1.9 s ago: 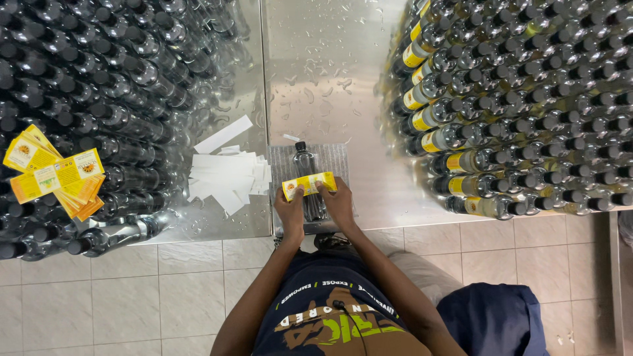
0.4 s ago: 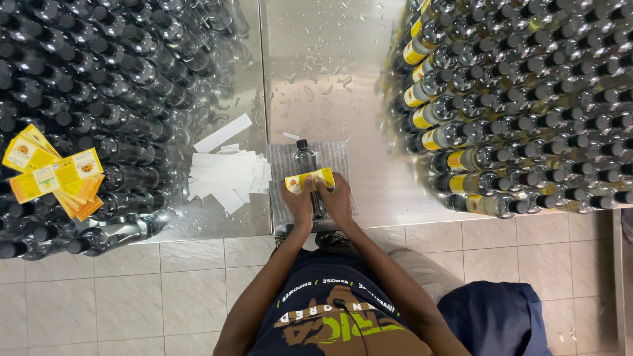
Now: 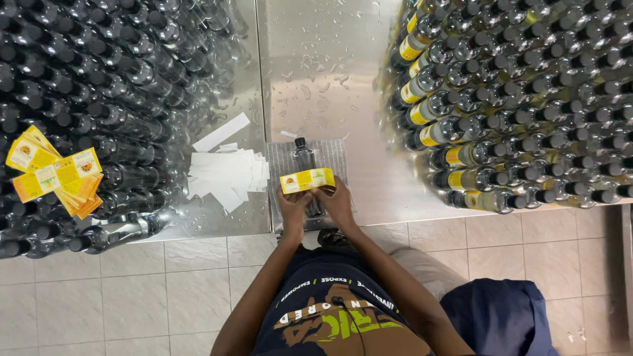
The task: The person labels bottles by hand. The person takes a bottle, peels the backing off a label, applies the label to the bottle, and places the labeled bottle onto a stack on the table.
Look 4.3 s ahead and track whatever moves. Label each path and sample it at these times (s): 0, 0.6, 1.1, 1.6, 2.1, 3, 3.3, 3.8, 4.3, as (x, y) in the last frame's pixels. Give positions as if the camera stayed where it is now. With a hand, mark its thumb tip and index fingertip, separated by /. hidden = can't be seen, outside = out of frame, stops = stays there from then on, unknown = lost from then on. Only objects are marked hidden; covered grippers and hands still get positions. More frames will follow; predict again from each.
clear plastic bottle with black cap: (309, 178) (312, 178) (300, 172) (298, 171) (319, 172) (324, 158) (325, 153) (312, 140) (322, 138)
yellow label: (308, 180) (316, 178) (312, 179) (315, 176) (335, 179) (321, 160) (320, 156) (304, 143) (322, 150)
left hand: (313, 195)/(286, 184) (327, 199)/(313, 180) (316, 216)/(312, 185) (325, 226)/(327, 198) (336, 235)/(338, 206) (333, 210)/(307, 176) (329, 199)/(301, 165) (322, 187)/(291, 158) (319, 190)/(298, 163)
right hand: (309, 190)/(323, 181) (312, 203)/(348, 176) (311, 217)/(362, 166) (323, 216)/(375, 160) (348, 141)/(335, 111) (366, 147)/(365, 108) (357, 154)/(376, 115) (316, 132)/(299, 132) (250, 168)/(241, 168)

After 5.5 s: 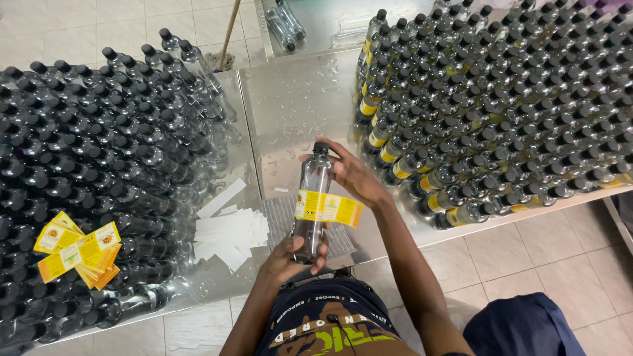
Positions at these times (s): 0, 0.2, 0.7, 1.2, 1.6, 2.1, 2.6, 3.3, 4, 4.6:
clear plastic bottle with black cap: (313, 203) (310, 213) (314, 223) (299, 227) (299, 219) (304, 230) (304, 227) (310, 224) (338, 217) (412, 189)
yellow label: (327, 208) (326, 220) (305, 225) (287, 234) (297, 222) (305, 229) (306, 231) (312, 223) (333, 230) (405, 193)
left hand: (303, 243)/(326, 240) (287, 251)/(330, 244) (294, 238)/(330, 254) (285, 200)/(303, 191) (291, 197)/(318, 200) (293, 207)/(320, 212) (289, 206)/(304, 211) (295, 218)/(312, 208) (346, 256)/(325, 212) (304, 253)/(290, 227)
right hand: (340, 171)/(318, 146) (331, 183)/(304, 157) (331, 171)/(299, 184) (274, 184)/(270, 193) (273, 185)/(278, 187) (271, 188)/(269, 193) (267, 193)/(266, 196) (284, 177)/(276, 181) (334, 200)/(329, 199) (407, 183)/(422, 175)

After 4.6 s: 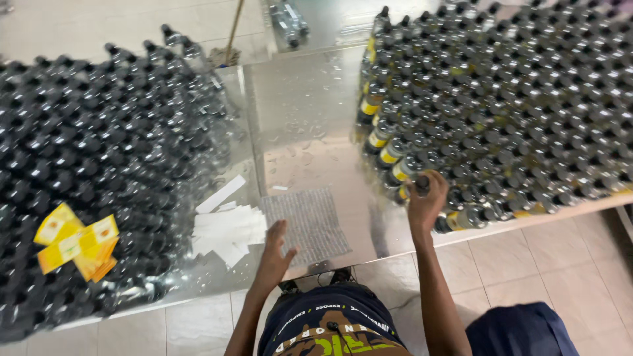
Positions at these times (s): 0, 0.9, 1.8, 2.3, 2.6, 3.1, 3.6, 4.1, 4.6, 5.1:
clear plastic bottle with black cap: hidden hidden (164, 293) (295, 224) stops
yellow label: (78, 244) (78, 244) (84, 240) (122, 247) (251, 240) (299, 216) (330, 226) (317, 218) (310, 222) (308, 210)
white label backing strip: hidden hidden hidden hidden hidden hidden (330, 226) (317, 217) (310, 221) (309, 210)
left hand: (299, 251)/(286, 224) (46, 347)/(37, 340) (51, 253)/(30, 251) (78, 270)/(77, 265) (223, 236)/(214, 223) (297, 216)/(288, 204) (316, 215)/(308, 202) (314, 221)/(310, 215) (309, 224)/(306, 217) (291, 221)/(287, 207)
right hand: (406, 184)/(421, 176) (308, 191)/(318, 178) (160, 320)/(169, 292) (286, 230)/(306, 218) (285, 221)/(307, 213) (305, 239)/(303, 219) (327, 225)/(330, 202) (313, 234)/(321, 210) (308, 234)/(310, 218) (332, 223)/(330, 223)

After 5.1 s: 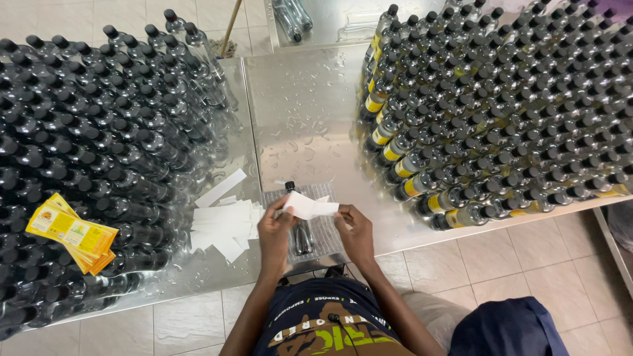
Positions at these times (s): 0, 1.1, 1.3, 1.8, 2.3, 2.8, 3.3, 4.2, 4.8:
yellow label: (311, 207) (320, 223) (319, 226) (288, 203) (321, 185) (297, 222) (310, 221) (302, 220) (301, 218)
white label backing strip: (311, 207) (320, 222) (311, 220) (281, 216) (215, 224) hidden hidden hidden hidden
left hand: (295, 216)/(290, 203) (326, 237)/(320, 215) (315, 229)/(314, 215) (245, 223)/(247, 219) (208, 234)/(187, 238) (296, 225)/(295, 223) (296, 226)/(294, 227) (289, 222)/(288, 229) (293, 221)/(286, 226)
right hand: (335, 220)/(332, 220) (330, 219)/(326, 216) (322, 223)/(318, 219) (317, 219)/(311, 218) (328, 209)/(323, 201) (323, 241)/(312, 241) (345, 230)/(342, 215) (309, 222)/(313, 224) (305, 221)/(310, 222)

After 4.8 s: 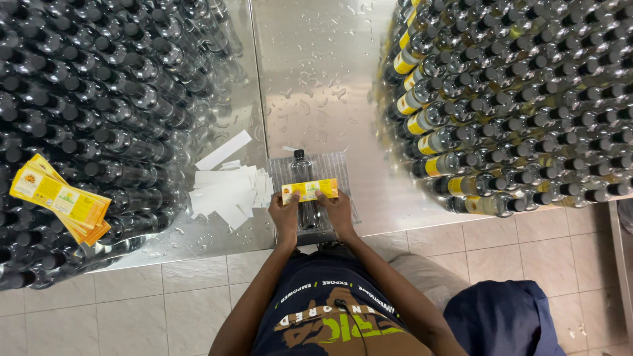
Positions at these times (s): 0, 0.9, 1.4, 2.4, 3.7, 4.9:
clear plastic bottle with black cap: (306, 189) (306, 189) (306, 189) (308, 190) (318, 221) (319, 196)
yellow label: (310, 191) (311, 191) (310, 192) (309, 191) (324, 221) (313, 207)
left hand: (300, 194)/(293, 198) (301, 194)/(294, 199) (303, 193)/(294, 199) (304, 218)/(298, 202) (311, 176)/(312, 165) (263, 147)/(287, 140)
right hand: (314, 195)/(319, 195) (313, 195)/(320, 195) (312, 194)/(319, 194) (300, 220)/(314, 210) (336, 177)/(309, 163) (345, 225)/(332, 214)

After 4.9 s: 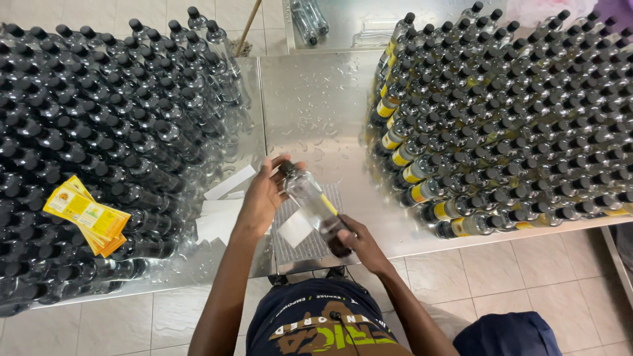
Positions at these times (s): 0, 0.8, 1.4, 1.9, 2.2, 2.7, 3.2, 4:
clear plastic bottle with black cap: (315, 208) (306, 200) (305, 199) (339, 200) (369, 221) (421, 216) (429, 213) hidden
yellow label: (311, 218) (312, 208) (309, 204) (339, 202) (364, 229) (414, 218) (419, 215) hidden
left hand: (269, 164)/(289, 162) (279, 181)/(308, 183) (269, 180)/(302, 182) (348, 208)/(319, 173) (372, 263)/(362, 200) (319, 248)/(310, 219) (197, 241)/(197, 229) (71, 240)/(37, 239)
right hand: (340, 236)/(328, 230) (305, 245)/(328, 209) (310, 245)/(328, 206) (340, 237)/(348, 212) (350, 250)/(363, 231) (398, 223)/(429, 222) (381, 219)/(412, 220) (154, 225)/(158, 218)

